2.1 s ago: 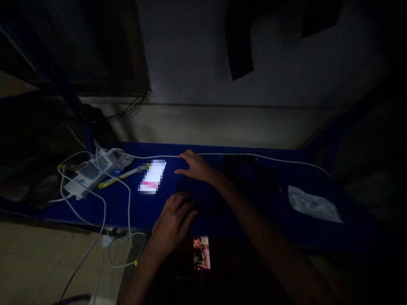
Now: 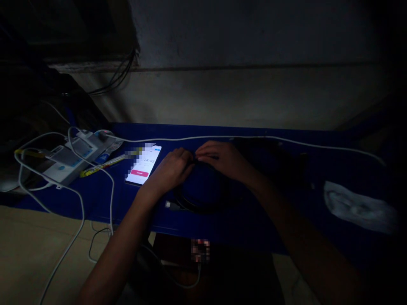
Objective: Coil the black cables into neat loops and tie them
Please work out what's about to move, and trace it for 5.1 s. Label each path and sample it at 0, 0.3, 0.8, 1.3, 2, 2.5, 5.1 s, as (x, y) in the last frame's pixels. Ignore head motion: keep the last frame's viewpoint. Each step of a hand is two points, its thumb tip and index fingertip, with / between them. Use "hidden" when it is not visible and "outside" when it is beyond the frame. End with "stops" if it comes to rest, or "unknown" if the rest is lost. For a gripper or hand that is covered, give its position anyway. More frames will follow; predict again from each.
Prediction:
coiled black cable: (200, 186) (200, 185) (199, 186) (200, 187) (200, 186) (199, 184) (192, 174)
right hand: (199, 157)/(194, 159) (199, 159)/(195, 161) (199, 159)/(196, 160) (198, 162)/(196, 160) (197, 158)/(196, 157) (199, 159)/(195, 157) (170, 156)/(165, 161)

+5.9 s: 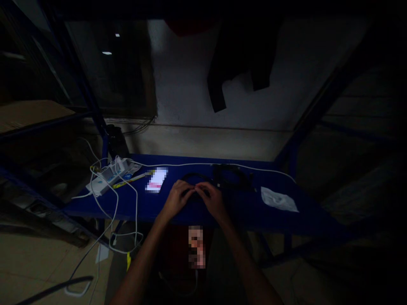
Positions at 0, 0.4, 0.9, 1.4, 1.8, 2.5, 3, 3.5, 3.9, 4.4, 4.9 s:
left hand: (195, 191)/(196, 189) (194, 190)/(195, 191) (193, 191)/(194, 190) (193, 190)/(193, 190) (191, 188)/(194, 188) (192, 188)/(193, 188) (191, 187)/(194, 186) (200, 202)/(200, 193) (200, 201)/(199, 198) (195, 200)/(198, 196) (196, 199)/(198, 197)
right hand: (197, 188)/(196, 187) (197, 189)/(194, 189) (197, 189)/(194, 189) (196, 189)/(195, 189) (195, 191)/(193, 188) (193, 193)/(192, 188) (195, 191)/(195, 188) (209, 190)/(208, 187) (207, 194)/(206, 190) (201, 199)/(198, 195) (200, 202)/(198, 199)

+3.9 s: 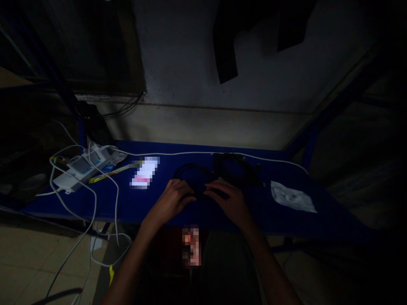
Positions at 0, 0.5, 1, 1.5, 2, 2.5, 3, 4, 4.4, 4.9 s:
coiled black cable: (193, 180) (191, 180) (191, 181) (192, 180) (192, 180) (193, 180) (198, 178) (176, 189) (175, 188) (177, 190)
left hand: (196, 200)/(195, 196) (190, 198)/(194, 193) (192, 198)/(194, 196) (192, 198)/(194, 195) (192, 198)/(195, 194) (194, 197)/(196, 194) (197, 196)/(201, 194) (171, 211)/(178, 207) (172, 210)/(177, 206) (177, 198)/(177, 195)
right hand: (205, 192)/(205, 187) (198, 196)/(195, 192) (196, 200)/(194, 196) (196, 199)/(193, 196) (199, 196)/(195, 196) (201, 195)/(198, 197) (209, 197)/(202, 197) (186, 211)/(181, 210) (200, 179)/(195, 173) (197, 174)/(196, 174)

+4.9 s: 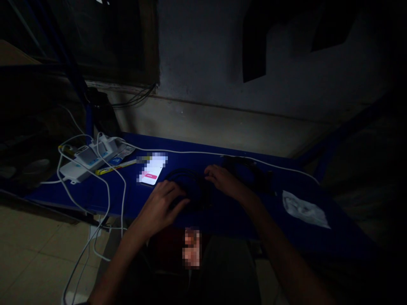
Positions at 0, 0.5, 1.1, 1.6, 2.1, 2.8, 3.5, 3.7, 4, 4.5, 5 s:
left hand: (188, 201)/(187, 197) (188, 175)/(190, 169) (185, 171)/(186, 170) (185, 171)/(186, 170) (185, 170)/(186, 169) (183, 171)/(187, 169) (183, 172)/(187, 168) (184, 171)/(188, 168) (181, 174)/(190, 170) (182, 172)/(192, 169) (185, 171)/(192, 170)
right hand: (207, 176)/(206, 176) (194, 159)/(194, 158) (191, 167)/(190, 167) (190, 170)/(188, 171) (189, 171)/(187, 172) (189, 169)/(185, 170) (188, 170)/(186, 170) (187, 170)/(185, 169) (187, 171)/(187, 169) (188, 171)/(188, 170) (190, 171)/(190, 172)

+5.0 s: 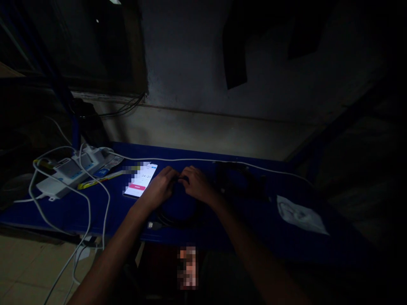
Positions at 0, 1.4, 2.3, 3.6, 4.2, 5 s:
coiled black cable: (177, 202) (181, 210) (205, 203) (246, 183) stops
left hand: (174, 180)/(182, 179) (180, 241)/(197, 230) (204, 252)/(232, 240) (187, 176)/(191, 173) (191, 180)/(194, 179) (191, 181)/(195, 180)
right hand: (180, 180)/(180, 181) (182, 187)/(182, 188) (206, 175)/(206, 177) (276, 204)/(272, 196) (271, 204)/(268, 195) (270, 203)/(268, 194)

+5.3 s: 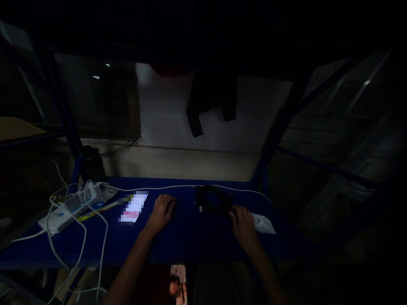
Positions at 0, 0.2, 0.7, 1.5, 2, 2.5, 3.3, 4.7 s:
coiled black cable: (213, 199) (213, 199) (212, 198) (214, 200) (211, 184) (179, 213) stops
left hand: (174, 202)/(178, 202) (174, 202)/(177, 202) (174, 202)/(177, 201) (173, 203)/(177, 203) (171, 199)/(174, 197) (159, 191)/(164, 195) (165, 204)/(168, 197) (168, 203)/(170, 200)
right hand: (231, 213)/(230, 207) (231, 213)/(230, 207) (219, 211)/(217, 203) (224, 203)/(220, 202) (221, 197)/(213, 194) (186, 228)/(178, 227) (202, 205)/(196, 206) (199, 182)/(198, 184)

